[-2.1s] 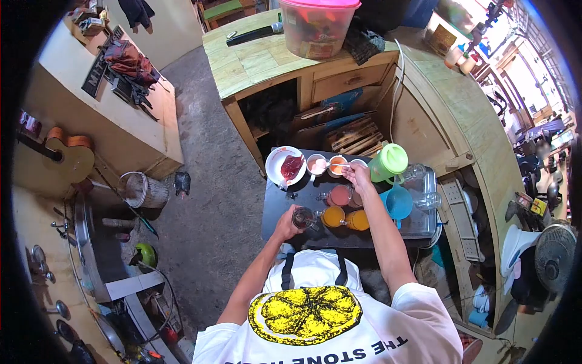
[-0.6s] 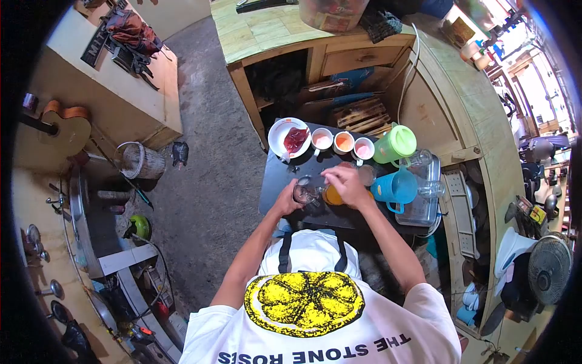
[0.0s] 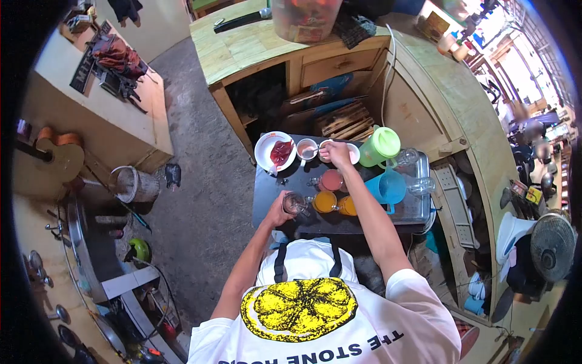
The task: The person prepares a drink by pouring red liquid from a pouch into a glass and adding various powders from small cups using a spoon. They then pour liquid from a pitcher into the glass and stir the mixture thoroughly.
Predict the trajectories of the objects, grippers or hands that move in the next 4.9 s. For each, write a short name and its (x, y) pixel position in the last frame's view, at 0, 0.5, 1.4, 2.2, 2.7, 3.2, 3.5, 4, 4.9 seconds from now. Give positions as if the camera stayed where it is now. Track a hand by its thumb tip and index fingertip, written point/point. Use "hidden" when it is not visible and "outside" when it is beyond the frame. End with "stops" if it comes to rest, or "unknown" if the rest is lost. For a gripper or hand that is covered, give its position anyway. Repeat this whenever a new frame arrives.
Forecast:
green lidded pitcher: (381, 147) (381, 147) (381, 144) (407, 133) (356, 223) (329, 228) stops
right hand: (326, 144)/(321, 148) (401, 158)/(402, 154) (391, 158)/(388, 160) (433, 156)/(422, 153) (389, 229)/(374, 235) (355, 238)/(352, 249) (350, 236)/(346, 245) stops

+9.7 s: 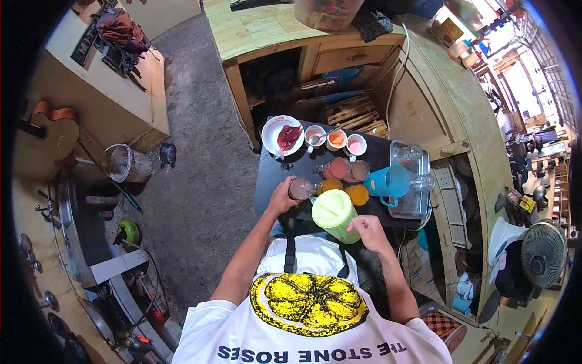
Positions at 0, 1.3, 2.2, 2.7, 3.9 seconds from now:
green lidded pitcher: (336, 215) (334, 215) (337, 215) (396, 194) (393, 131)
right hand: (353, 221)/(349, 230) (352, 222)/(348, 231) (360, 224)/(355, 234) (430, 211)/(419, 219) (403, 137)/(398, 139)

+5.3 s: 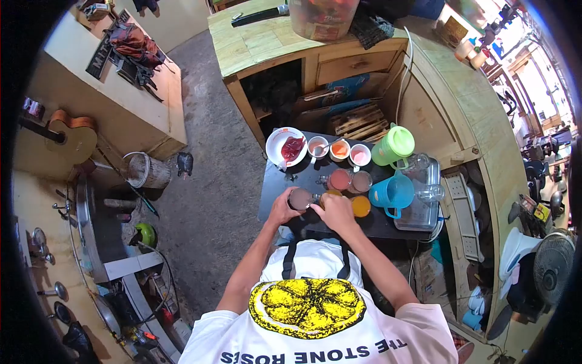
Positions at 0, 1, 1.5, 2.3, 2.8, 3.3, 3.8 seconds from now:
metal stirring spoon: (314, 203) (303, 198) stops
right hand: (315, 206)/(325, 203) (303, 199)/(307, 198) (304, 196)/(308, 195) stops

